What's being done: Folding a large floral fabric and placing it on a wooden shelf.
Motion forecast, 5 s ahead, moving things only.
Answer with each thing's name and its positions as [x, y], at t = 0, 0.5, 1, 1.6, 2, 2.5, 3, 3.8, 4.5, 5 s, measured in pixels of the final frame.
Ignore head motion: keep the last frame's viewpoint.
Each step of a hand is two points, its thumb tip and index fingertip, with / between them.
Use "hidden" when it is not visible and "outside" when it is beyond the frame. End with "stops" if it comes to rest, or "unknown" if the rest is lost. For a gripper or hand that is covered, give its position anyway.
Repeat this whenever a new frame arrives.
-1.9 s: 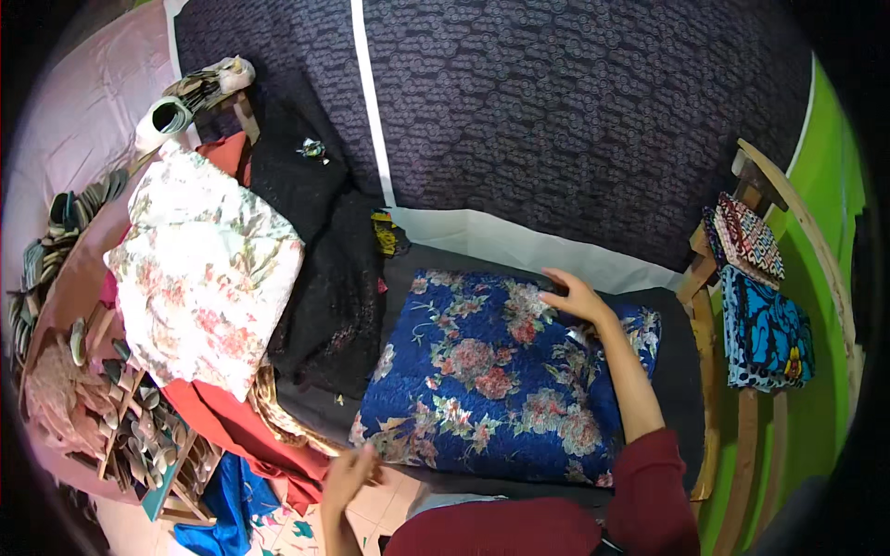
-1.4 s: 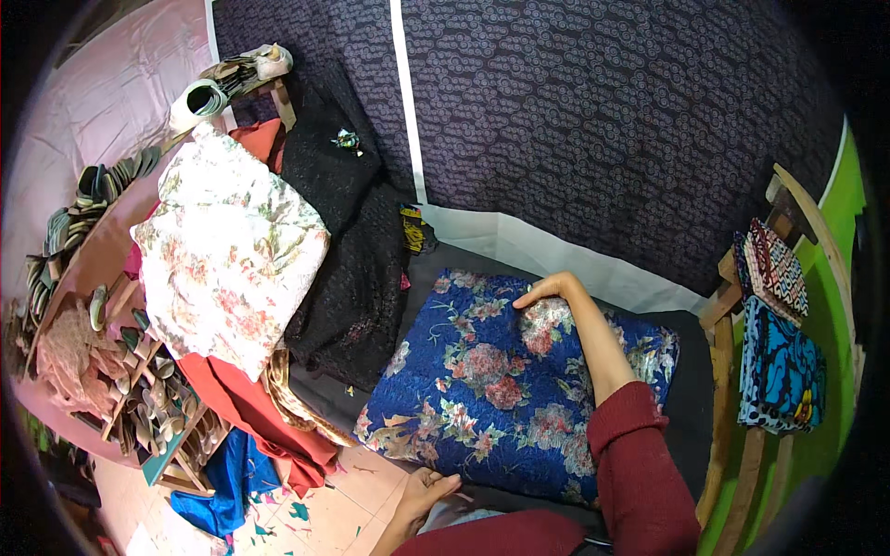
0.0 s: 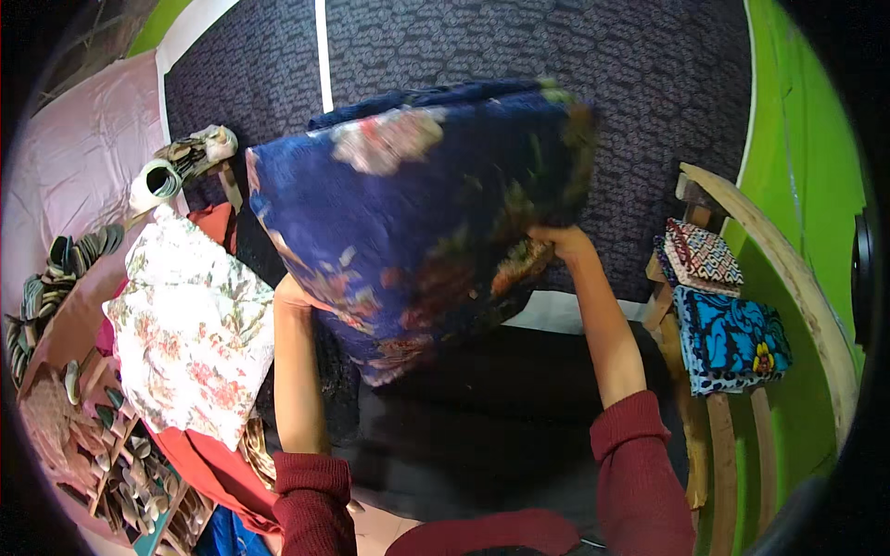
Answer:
blue satin floral fabric: [417, 222] [514, 439] [497, 452] [516, 447] [520, 455] [501, 470] [499, 458] [513, 463] [540, 461] [558, 457]
left hand: [309, 304]/[342, 256] [406, 498]/[438, 479] [412, 514]/[439, 498] [460, 523]/[509, 466] outside/[513, 510] [520, 464]/[527, 438] [497, 475]/[496, 463] [537, 486]/[539, 466] [552, 370]/[550, 362] [591, 340]/[590, 330]
right hand: [527, 229]/[522, 217] [609, 532]/[615, 511] [631, 456]/[623, 436] [651, 473]/[633, 460] [662, 501]/[646, 489] [635, 446]/[641, 429] [569, 462]/[556, 430] [556, 527]/[574, 509] [622, 473]/[627, 468] [647, 472]/[652, 466]

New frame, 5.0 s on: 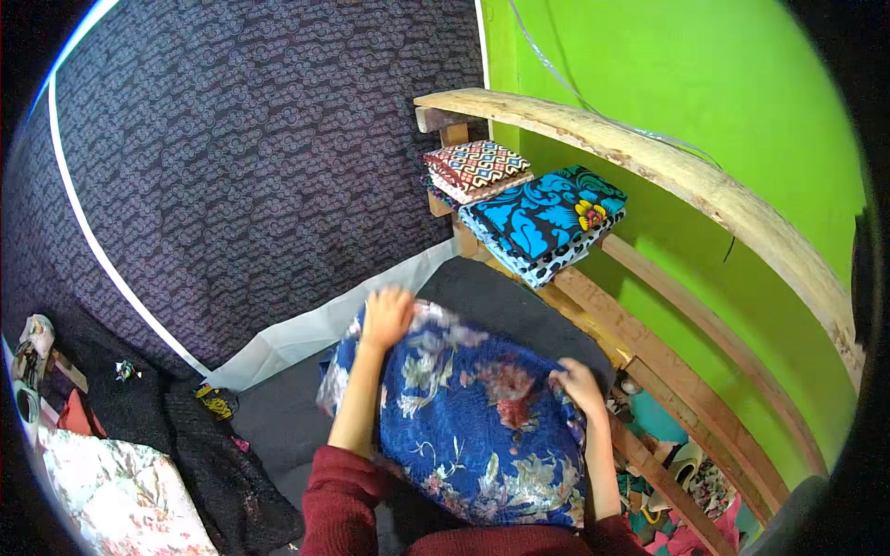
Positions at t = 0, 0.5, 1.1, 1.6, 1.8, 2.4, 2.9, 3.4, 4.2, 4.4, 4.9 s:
blue satin floral fabric: [466, 417] [482, 424] [463, 427] [477, 437] [439, 421] [397, 407] [390, 402] [393, 407] [388, 405] [380, 406] [380, 393]
left hand: [415, 308]/[408, 300] [450, 459]/[453, 384] [479, 517]/[501, 480] [459, 524]/[463, 476] [398, 482]/[399, 456] [318, 449]/[295, 436] [314, 398]/[305, 418] [309, 406]/[298, 414] [296, 410]/[298, 417] [283, 412]/[285, 410] [267, 422]/[272, 428]
right hand: [554, 371]/[555, 362] [604, 389]/[602, 370] [540, 365]/[508, 382] [533, 385]/[518, 373] [515, 373]/[499, 364] [427, 354]/[438, 341] [413, 326]/[431, 333] [397, 334]/[415, 336] [393, 327]/[387, 333] [376, 327]/[366, 339] [397, 288]/[391, 295]

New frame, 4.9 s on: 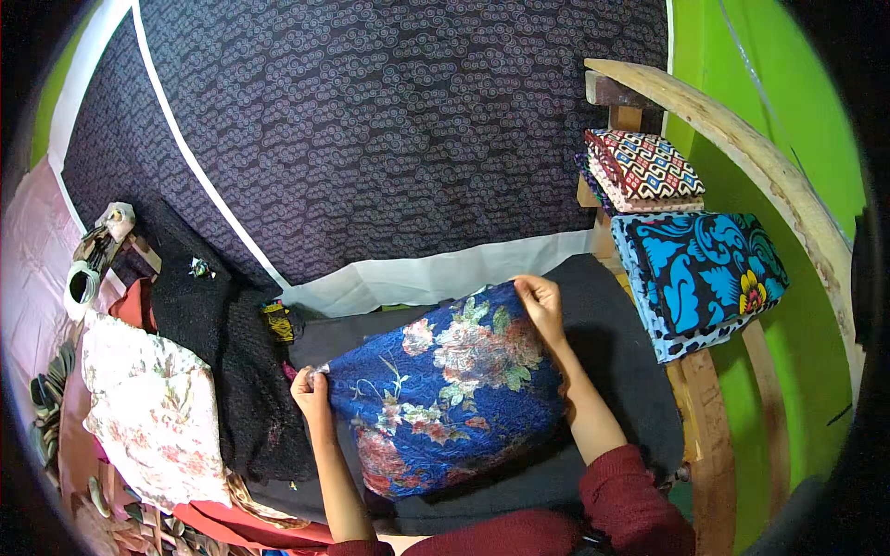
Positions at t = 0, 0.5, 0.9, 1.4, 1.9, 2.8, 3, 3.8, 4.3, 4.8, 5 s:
blue satin floral fabric: [445, 389] [445, 385] [458, 391] [458, 386] [454, 394] [452, 399] [454, 398] [465, 384] [461, 393] [404, 377] [424, 420]
left hand: [316, 369]/[320, 375] [343, 362]/[346, 371] [364, 354]/[362, 363] [346, 405]/[350, 425] [381, 466]/[378, 458] [384, 429]/[338, 388] [442, 403]/[409, 370] [369, 371]/[383, 370] [382, 381]/[392, 374] [314, 373]/[316, 342] [328, 375]/[341, 364]
right hand: [513, 281]/[504, 285] [534, 298]/[531, 331] [532, 346]/[542, 365] [573, 366]/[571, 380] [571, 378]/[573, 387] [548, 360]/[555, 323] [465, 375]/[469, 344] [503, 320]/[514, 309] [506, 343]/[506, 335] [494, 380]/[486, 336] [500, 366]/[513, 370]

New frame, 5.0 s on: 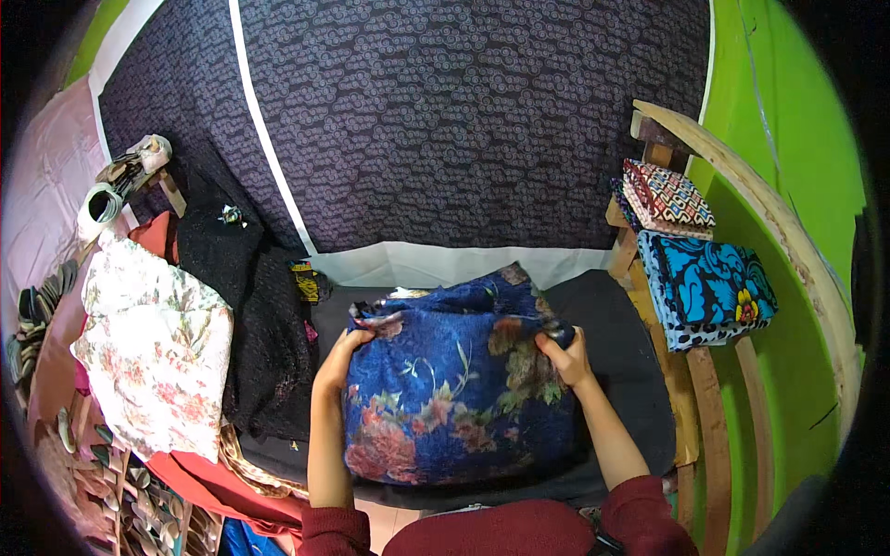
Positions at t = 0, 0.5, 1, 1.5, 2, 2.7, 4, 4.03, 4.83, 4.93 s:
blue satin floral fabric: [456, 386] [466, 413] [468, 390] [471, 401] [466, 419] [469, 433] stops
left hand: [366, 332]/[378, 325] [388, 349]/[385, 344] [387, 326]/[383, 327] [402, 322]/[397, 294] [451, 354]/[443, 382] [453, 361]/[418, 375] [457, 369]/[435, 379] [458, 369]/[436, 379] [463, 374]/[432, 372] [465, 374]/[434, 371]
right hand: [536, 341]/[543, 349] [537, 342]/[548, 329] [515, 305]/[523, 308] [471, 355]/[459, 337] [459, 356]/[474, 377] [459, 379]/[481, 392] [564, 482]/[563, 486] [565, 484]/[565, 486] [443, 450]/[450, 423] [520, 420]/[535, 396]

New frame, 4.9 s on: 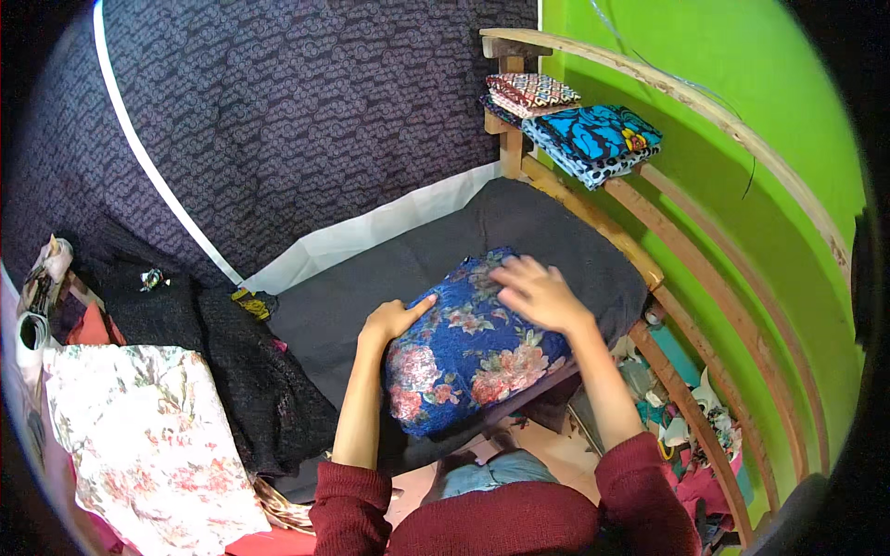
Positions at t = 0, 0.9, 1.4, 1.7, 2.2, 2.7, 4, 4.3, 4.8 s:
blue satin floral fabric: [476, 342] [462, 335] [510, 309] [658, 235] [699, 210] [689, 209] [718, 211] [700, 200] [698, 208]
left hand: [438, 299]/[407, 319] [368, 355]/[386, 352] [419, 320]/[424, 305] [578, 182]/[583, 193] [672, 138]/[665, 148] [659, 128]/[638, 131] [671, 169]/[671, 151] [743, 291]/[764, 250] [735, 293]/[750, 284]
right hand: [508, 303]/[507, 281] [523, 304]/[529, 288] [600, 312]/[583, 310] [743, 261]/[718, 256] [766, 230]/[748, 227] [754, 232]/[734, 229] [778, 273]/[781, 253] [755, 257]/[763, 219] [754, 260]/[761, 225]

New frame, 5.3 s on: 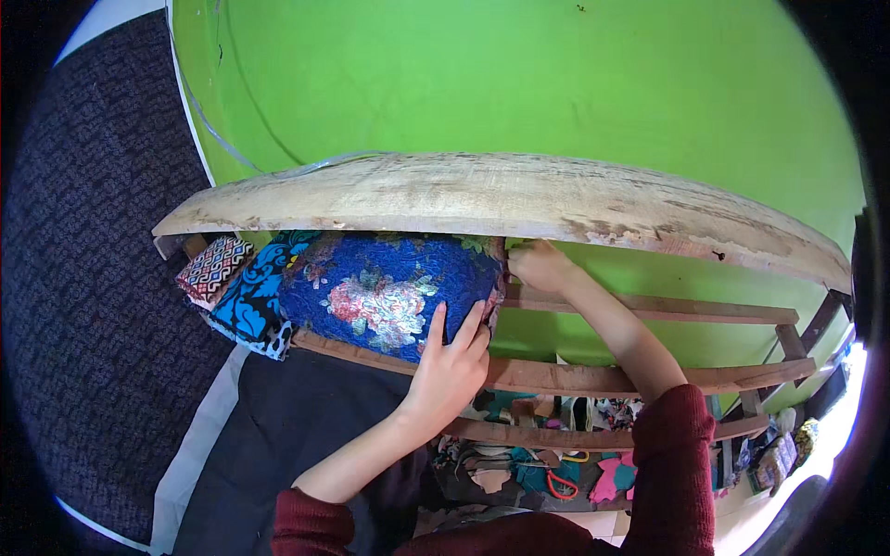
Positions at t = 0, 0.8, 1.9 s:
left hand: [479, 365]/[475, 352] [473, 356]/[479, 292] [499, 364]/[488, 342]
right hand: [521, 275]/[518, 271] [488, 276]/[456, 250] [516, 249]/[498, 226]

